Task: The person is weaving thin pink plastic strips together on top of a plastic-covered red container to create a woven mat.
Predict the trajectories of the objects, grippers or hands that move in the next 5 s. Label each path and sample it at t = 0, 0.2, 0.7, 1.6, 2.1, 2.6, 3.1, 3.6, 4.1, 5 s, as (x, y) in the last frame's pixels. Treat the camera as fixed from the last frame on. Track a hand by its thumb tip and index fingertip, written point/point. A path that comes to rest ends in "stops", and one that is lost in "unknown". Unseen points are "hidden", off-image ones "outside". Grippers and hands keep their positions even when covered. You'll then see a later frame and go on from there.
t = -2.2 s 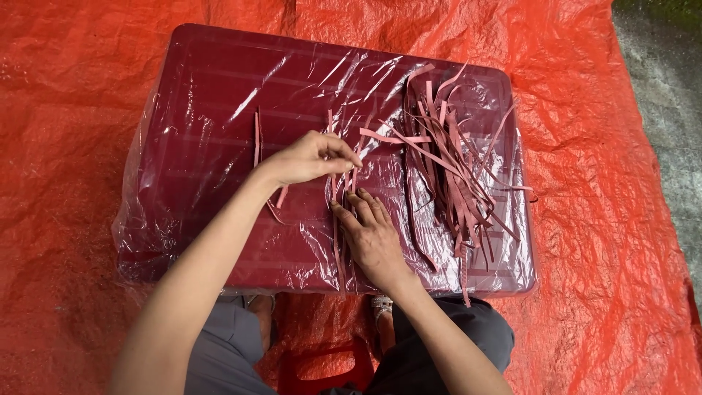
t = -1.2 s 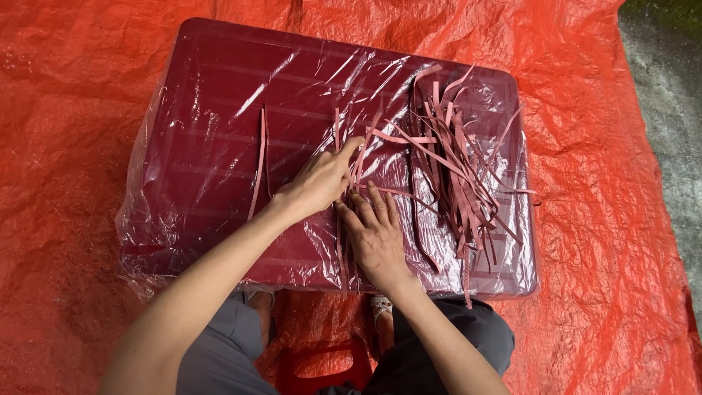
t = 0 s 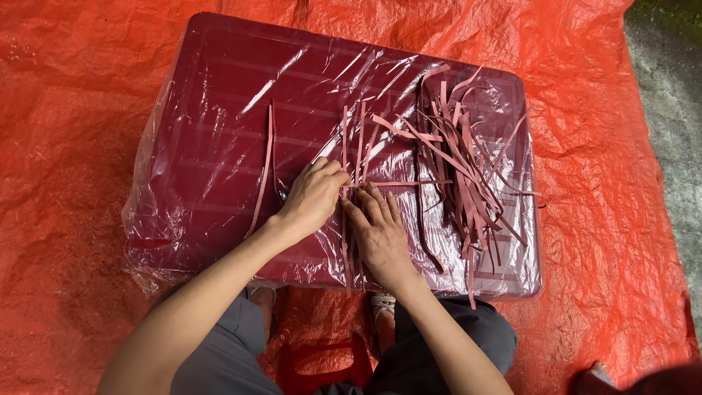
left hand: (335, 190)/(342, 191) (335, 190)/(349, 189) (336, 190)/(354, 188) (335, 189)/(352, 190) (340, 192)/(349, 186) (337, 190)/(351, 181) (341, 190)/(353, 182) (349, 201)/(353, 180) (348, 205)/(356, 181) (341, 200)/(357, 179)
right hand: (359, 222)/(342, 202) (362, 222)/(342, 201) (362, 221)/(347, 197) (363, 218)/(352, 192) (364, 215)/(368, 192) (366, 218)/(365, 189) (363, 217)/(357, 197) stops

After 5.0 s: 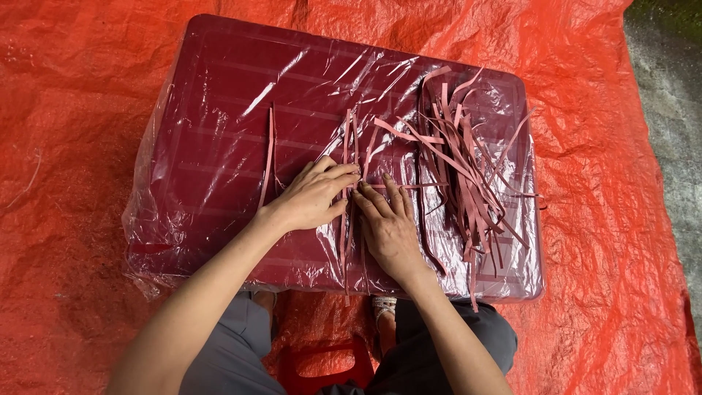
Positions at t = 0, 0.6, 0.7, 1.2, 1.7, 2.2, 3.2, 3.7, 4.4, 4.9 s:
left hand: (340, 203)/(356, 181) (341, 199)/(351, 168) (342, 201)/(351, 170) (342, 199)/(358, 178) (343, 200)/(360, 179) (342, 199)/(362, 178) (342, 201)/(359, 178) (342, 202)/(358, 179) (301, 152)/(305, 147) (262, 172)/(258, 171)

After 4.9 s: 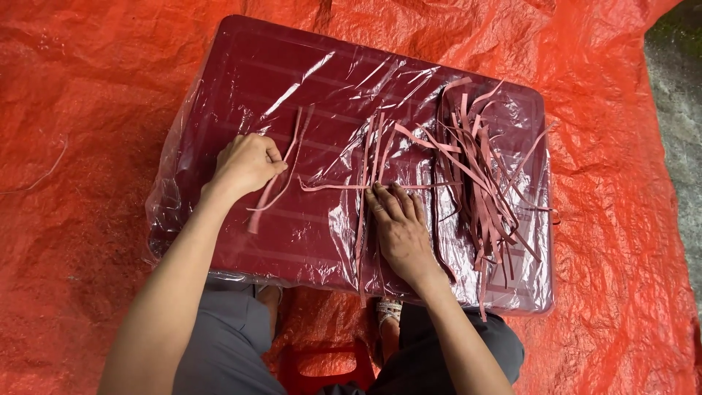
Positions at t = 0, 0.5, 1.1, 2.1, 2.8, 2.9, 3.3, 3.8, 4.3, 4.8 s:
pink plastic strip: (279, 170) (244, 91) (343, 147) (362, 142) (372, 117) (373, 116) (370, 114) (364, 125) (370, 127) (373, 126)
thin pink plastic strip: (293, 170) (296, 156) stops
left hand: (284, 168)/(280, 168) (238, 100)/(239, 96) (338, 155)/(347, 150) (360, 140)/(370, 137) (361, 116)/(364, 123) (359, 113)/(363, 123) (366, 112)/(368, 118) (358, 122)/(366, 122) (373, 129)/(366, 123) (367, 127)/(370, 123)

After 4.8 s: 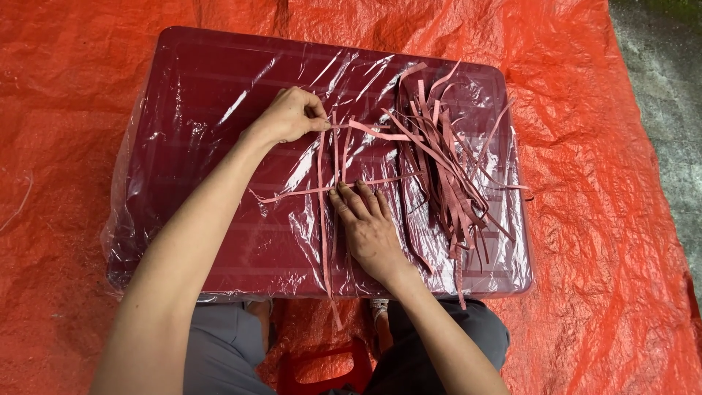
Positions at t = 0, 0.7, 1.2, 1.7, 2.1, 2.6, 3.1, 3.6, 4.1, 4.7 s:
pink plastic strip: (327, 125) (326, 122) (323, 125) (328, 139) (320, 141) (325, 143) (325, 138) stops
left hand: (322, 126)/(325, 122) (327, 112)/(325, 106) (325, 181)/(327, 113) (307, 159)/(330, 117) (302, 144)/(305, 139) (328, 173)/(335, 149) (323, 174)/(331, 138) (325, 173)/(348, 140) (327, 172)/(347, 140) (329, 168)/(345, 141)

